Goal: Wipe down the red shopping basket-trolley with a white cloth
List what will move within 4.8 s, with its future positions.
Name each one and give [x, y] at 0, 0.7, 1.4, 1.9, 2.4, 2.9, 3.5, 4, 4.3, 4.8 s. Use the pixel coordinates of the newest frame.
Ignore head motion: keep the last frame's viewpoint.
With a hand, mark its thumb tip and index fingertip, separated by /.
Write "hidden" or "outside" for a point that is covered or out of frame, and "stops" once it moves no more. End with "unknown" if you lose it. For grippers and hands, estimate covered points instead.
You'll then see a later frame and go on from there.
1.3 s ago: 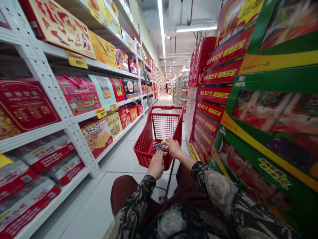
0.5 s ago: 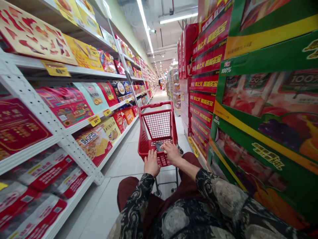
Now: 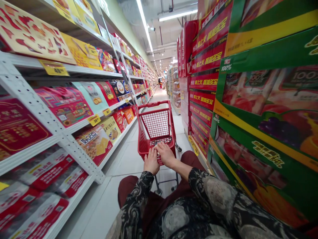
white cloth: [158, 150] [152, 152] [158, 155] [165, 153] [162, 156] [157, 147] [162, 150] [160, 155] [162, 153] [138, 146]
left hand: [156, 162]/[157, 149] [151, 161]/[147, 150] [160, 155]/[158, 146] [167, 159]/[164, 147] [155, 153]/[156, 148] [152, 144]/[150, 138] [163, 146]/[158, 139] [158, 152]/[159, 147] [159, 151]/[160, 147] [136, 152]/[134, 145]
right hand: [158, 151]/[155, 147] [155, 154]/[150, 148] [162, 159]/[155, 150] [168, 155]/[163, 146] [168, 155]/[162, 146] [163, 143]/[160, 142] [162, 147]/[160, 146] [161, 153]/[159, 147] [165, 150]/[164, 147] [169, 149]/[164, 146]

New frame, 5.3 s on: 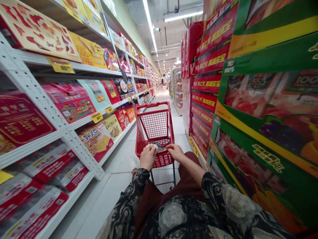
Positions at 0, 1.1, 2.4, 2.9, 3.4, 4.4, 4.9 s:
white cloth: [155, 148] [151, 146] [160, 156] [154, 154] [160, 152] [169, 147] [161, 154]
left hand: [156, 153]/[157, 148] [148, 155]/[150, 145] [148, 164]/[143, 152] [149, 165]/[145, 151] [148, 165]/[146, 151] [146, 160]/[147, 152] [158, 161]/[159, 151]
right hand: [169, 150]/[165, 147] [170, 152]/[167, 141] [161, 155]/[157, 150] [156, 156]/[153, 152] [163, 155]/[159, 149] [171, 148]/[167, 142] [163, 153]/[158, 147]

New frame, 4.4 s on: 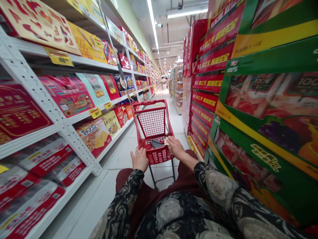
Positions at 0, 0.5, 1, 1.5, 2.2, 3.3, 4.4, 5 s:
red shopping basket-trolley: [155, 133] [153, 132] [147, 133] [142, 135] [138, 137] [140, 137] stops
white cloth: [168, 144] [161, 151] [164, 146] [162, 148] [168, 145] [156, 143] [165, 144] [167, 142]
left hand: [145, 156]/[146, 148] [157, 157]/[159, 148] [158, 157]/[158, 144] [156, 155]/[156, 142] [152, 152]/[152, 139] [150, 152]/[151, 140] [147, 155]/[147, 143] [144, 156]/[143, 145]
right hand: [171, 145]/[166, 140] [162, 150]/[158, 144] [168, 148]/[162, 142] [164, 148]/[160, 144] [170, 144]/[167, 139] [158, 144]/[154, 139] [169, 145]/[164, 138] [171, 143]/[166, 137]

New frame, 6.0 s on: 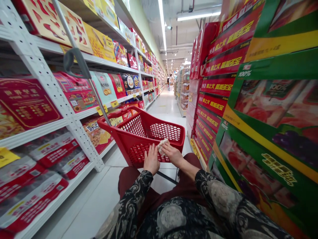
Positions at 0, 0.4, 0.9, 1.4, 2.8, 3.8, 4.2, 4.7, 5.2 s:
white cloth: [162, 146] [162, 148] [163, 153] [168, 155] [154, 151] [148, 151] [151, 151] [159, 146] [175, 141]
left hand: [156, 160]/[157, 146] [164, 148]/[163, 142] [165, 152]/[167, 149] [159, 162]/[161, 155] [149, 160]/[148, 148] [149, 159]/[146, 147] [147, 151]/[145, 140] [150, 151]/[152, 139] [156, 150]/[157, 139]
right hand: [164, 151]/[161, 148] [166, 151]/[160, 144] [165, 152]/[160, 142] [166, 160]/[163, 156] [156, 150]/[150, 146] [150, 152]/[145, 148] [154, 152]/[148, 147] [165, 148]/[159, 141] [180, 143]/[175, 136]

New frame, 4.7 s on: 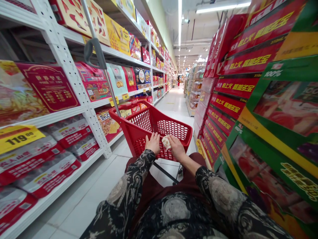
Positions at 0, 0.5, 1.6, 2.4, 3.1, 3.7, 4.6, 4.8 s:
white cloth: [166, 142] [183, 140] [180, 140] [177, 136] [168, 136] [146, 133] [147, 133] [159, 136]
left hand: [158, 146]/[160, 134] [163, 146]/[165, 136] [159, 145]/[162, 134] [157, 143]/[159, 131] [171, 136]/[170, 130] [146, 131]/[145, 125] [146, 133]/[149, 128] [158, 138]/[161, 133]
right hand: [172, 145]/[168, 137] [188, 143]/[184, 135] [185, 144]/[181, 136] [182, 141]/[178, 132] [167, 141]/[165, 131] [171, 146]/[170, 136] [173, 147]/[170, 137] [174, 147]/[171, 137]

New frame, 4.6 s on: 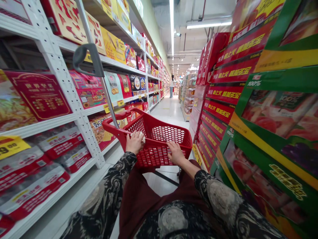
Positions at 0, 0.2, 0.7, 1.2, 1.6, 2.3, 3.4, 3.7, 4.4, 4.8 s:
red shopping basket-trolley: [150, 139] [150, 139] [151, 139] [152, 140] [154, 139] [156, 141] [156, 140] [155, 140] stops
white cloth: [143, 139] [155, 143] [145, 140] [151, 141] [147, 137] [140, 133] [147, 142] [149, 139] [163, 144] [166, 140]
left hand: [142, 140]/[144, 135] [154, 145]/[157, 139] [144, 138]/[147, 136] [151, 141]/[153, 137] [146, 136]/[149, 135] [138, 134]/[141, 129] [146, 147]/[150, 143] [149, 143]/[152, 137] [160, 143]/[164, 137] [165, 146]/[165, 136]
right hand: [169, 153]/[166, 143] [170, 153]/[167, 143] [171, 153]/[168, 143] [180, 148]/[176, 139] [185, 147]/[181, 137] [184, 149]/[183, 138] [183, 150]/[183, 138] [183, 149]/[182, 138] [173, 146]/[173, 138] [167, 140]/[167, 130]

